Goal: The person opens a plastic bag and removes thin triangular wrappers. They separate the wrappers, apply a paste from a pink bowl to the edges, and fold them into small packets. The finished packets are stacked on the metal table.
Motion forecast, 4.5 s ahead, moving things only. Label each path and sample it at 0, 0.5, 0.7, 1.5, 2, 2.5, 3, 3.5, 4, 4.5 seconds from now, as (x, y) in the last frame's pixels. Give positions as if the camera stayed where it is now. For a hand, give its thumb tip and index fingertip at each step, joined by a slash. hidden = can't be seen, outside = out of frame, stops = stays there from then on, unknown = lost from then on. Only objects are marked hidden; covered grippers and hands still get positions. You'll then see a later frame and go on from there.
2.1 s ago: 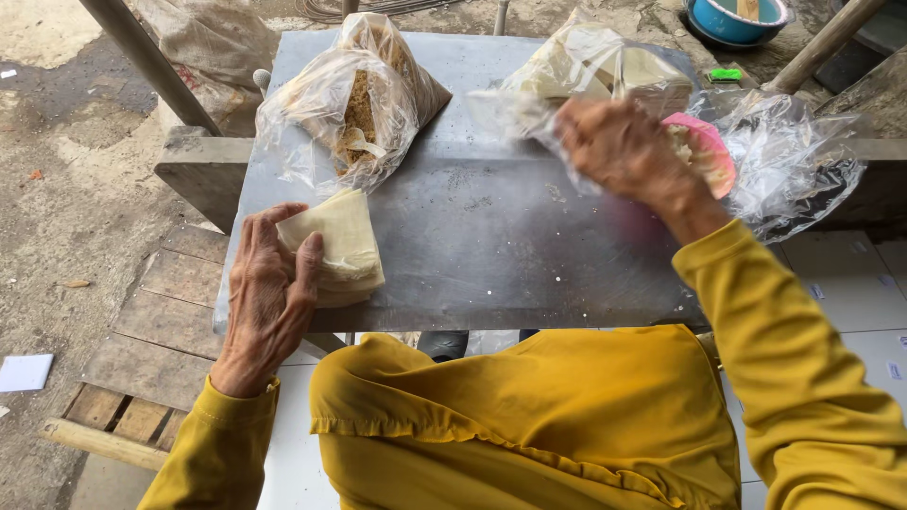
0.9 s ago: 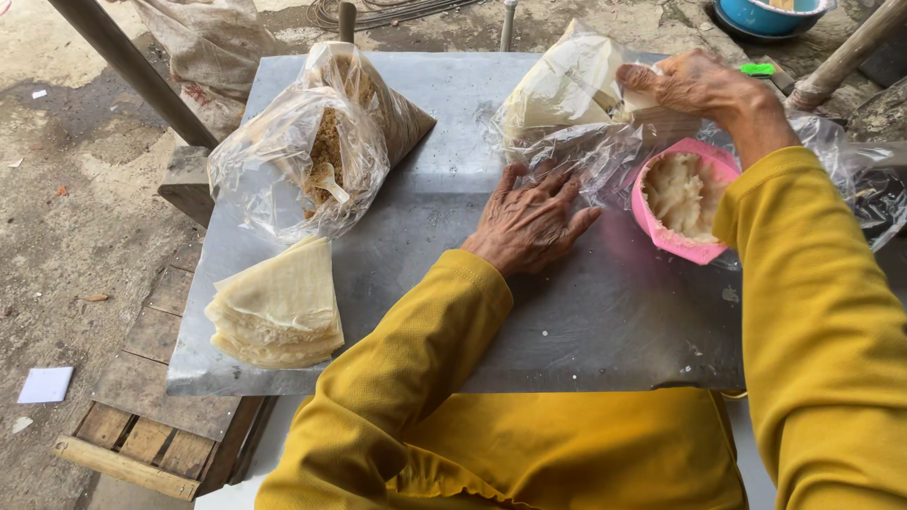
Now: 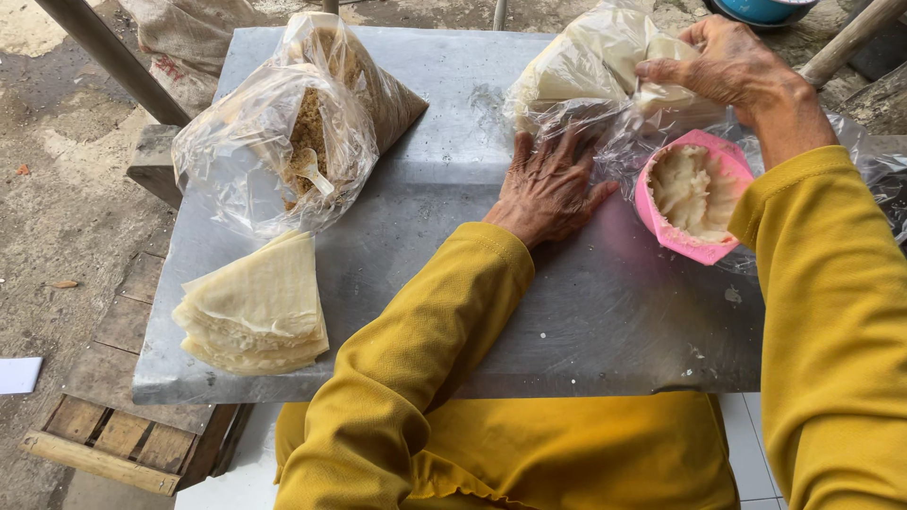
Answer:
clear plastic bag of wrappers: (602, 75) (633, 59) (615, 54) (632, 55) (636, 58) (635, 72) stops
thick stack of triangular wrappers: (259, 307) (259, 307) (259, 307) (259, 307) (259, 307) (259, 307) (259, 307) (258, 318) (273, 311) (290, 299)
thin stack of triangular wrappers: hidden hidden hidden hidden hidden hidden hidden (280, 262) (276, 266) (360, 198)
left hand: (610, 186)/(598, 131) (577, 139)/(580, 60) (577, 140)/(582, 111) (594, 139)/(603, 123) (569, 143)/(581, 120) (574, 322)/(570, 281) (311, 344)/(173, 316) (344, 342)/(299, 318) stops
right hand: (638, 73)/(666, 44) (626, 115)/(608, 103) (620, 88)/(617, 66) (595, 126)/(603, 88) (623, 141)/(612, 117) (608, 273)/(621, 253) (306, 326)/(276, 270) (317, 277)/(297, 252) (314, 295)/(284, 251) (382, 203)/(390, 214)

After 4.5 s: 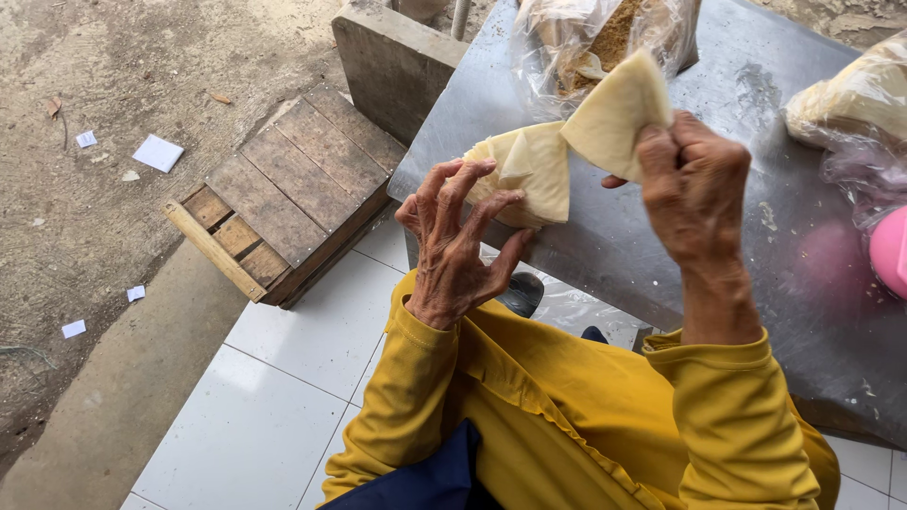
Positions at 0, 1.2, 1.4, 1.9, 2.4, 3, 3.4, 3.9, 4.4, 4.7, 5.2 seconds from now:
thick stack of triangular wrappers: (524, 174) (522, 176) (497, 151) (485, 145) stops
thin stack of triangular wrappers: (621, 116) (720, 259) (730, 257) (793, 248) (681, 286) (683, 292) (691, 303) (628, 201) (615, 204) stops
single thin triangular wrapper: hidden hidden hidden hidden hidden hidden (753, 287) (805, 73) (709, 135) (713, 137) (706, 141)
left hand: (531, 238)/(519, 196) (507, 188)/(493, 89) (481, 161)/(447, 69) (585, 284)/(594, 213) (624, 262)/(669, 244) (647, 285)/(677, 249) (686, 295)/(696, 249) (614, 198)/(616, 154) (596, 204)/(601, 161) stops
right hand: (648, 127)/(633, 144) (763, 278)/(726, 258) (776, 279)/(737, 252) (826, 285)/(786, 261) (665, 342)/(704, 304) (694, 322)/(704, 309) (813, 292)/(789, 279) (837, 63)/(830, 72) (725, 174)/(725, 160) (770, 141)/(760, 140) (738, 103)/(735, 102)

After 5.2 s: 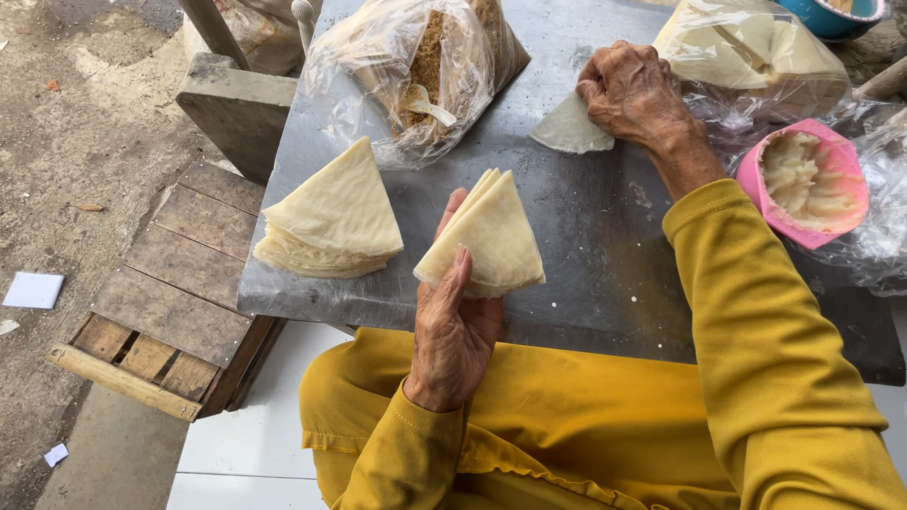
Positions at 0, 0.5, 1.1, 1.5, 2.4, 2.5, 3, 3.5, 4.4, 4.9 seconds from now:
thin stack of triangular wrappers: (486, 238) (485, 237) (482, 229) (488, 228) (488, 232) (487, 233) (491, 234) (494, 232) (541, 264) (533, 247)
single thin triangular wrapper: (571, 126) (570, 104) (565, 110) stops
left hand: (462, 251)/(461, 195) (458, 250)/(463, 194) (426, 238)/(472, 191) (438, 238)/(475, 190) (460, 244)/(478, 190) (460, 242)/(478, 190) (461, 245)/(481, 191) (494, 269)/(488, 189) (504, 273)/(530, 224) (510, 280)/(523, 216)
right hand: (585, 83)/(584, 82) (588, 40)/(580, 34) (499, 266)/(497, 246) (500, 266)/(496, 246) (505, 262)/(500, 247) (510, 261)/(504, 248) (517, 257)/(511, 245) (524, 280)/(520, 262) (548, 258)/(566, 193) (548, 293)/(552, 279)

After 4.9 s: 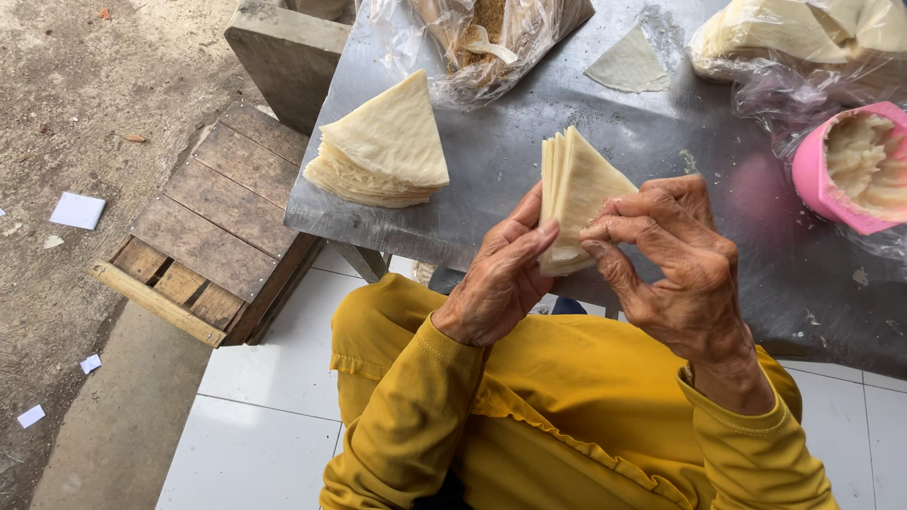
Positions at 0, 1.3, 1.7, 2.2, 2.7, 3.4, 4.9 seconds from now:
thin stack of triangular wrappers: (578, 198) (580, 199) (580, 200) (581, 198) (583, 199) (583, 198) (589, 224)
left hand: (553, 225)/(571, 169) (557, 245)/(572, 176) (563, 254)/(574, 175) (566, 248)/(573, 173) (559, 250)/(573, 179) (567, 244)/(574, 175) (573, 246)/(574, 187)
right hand: (588, 245)/(596, 229) (581, 262)/(584, 241) (586, 260)/(590, 244) (574, 260)/(587, 240) (578, 265)/(587, 245) (576, 255)/(587, 241) (825, 39)/(799, 52)

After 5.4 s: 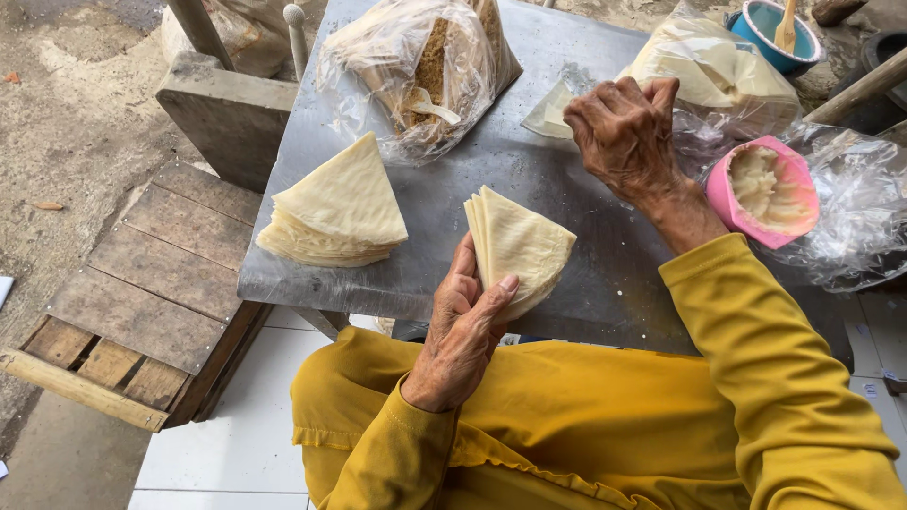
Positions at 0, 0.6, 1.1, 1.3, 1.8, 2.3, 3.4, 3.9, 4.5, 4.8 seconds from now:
thin stack of triangular wrappers: (516, 251) (518, 249) (518, 248) (519, 248) (512, 242) (516, 246) (521, 249) (535, 256) stops
single thin triangular wrapper: hidden hidden hidden hidden hidden hidden hidden (588, 170) (571, 121) (571, 127)
left hand: (514, 278)/(501, 216) (513, 278)/(497, 216) (517, 278)/(498, 216) (517, 277)/(497, 216) (515, 303)/(500, 213) (514, 309)/(503, 216) (528, 291)/(504, 219) stops
right hand: (566, 113)/(577, 117) (567, 136)/(571, 133) (582, 111)/(587, 111) (565, 141)/(574, 137) (542, 300)/(537, 270) (538, 289)/(537, 269) (546, 276)/(541, 261) (637, 124)/(620, 135) (565, 119)/(578, 122) (566, 149)/(571, 146)

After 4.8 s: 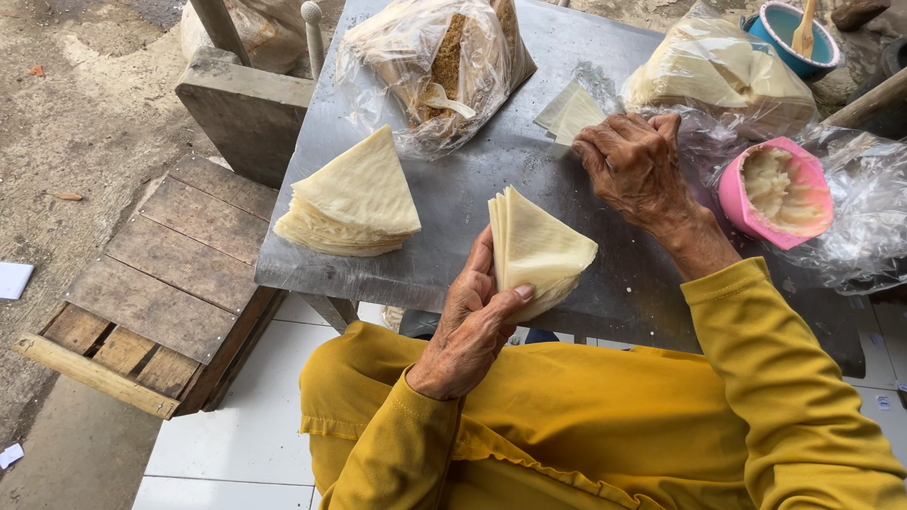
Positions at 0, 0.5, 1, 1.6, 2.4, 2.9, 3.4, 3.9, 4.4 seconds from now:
single thin triangular wrapper: (582, 122) (587, 129) (588, 133) (577, 143) stops
single thin triangular wrapper: hidden hidden hidden hidden hidden hidden (625, 151) (589, 132) (587, 145)
right hand: (576, 147)/(581, 144) (597, 141)/(595, 135) (589, 161)/(592, 149) (580, 111)/(578, 101) (591, 100)/(593, 96) (542, 286)/(534, 268) (660, 91)/(645, 113) (594, 140)/(599, 143) (576, 171)/(580, 167)

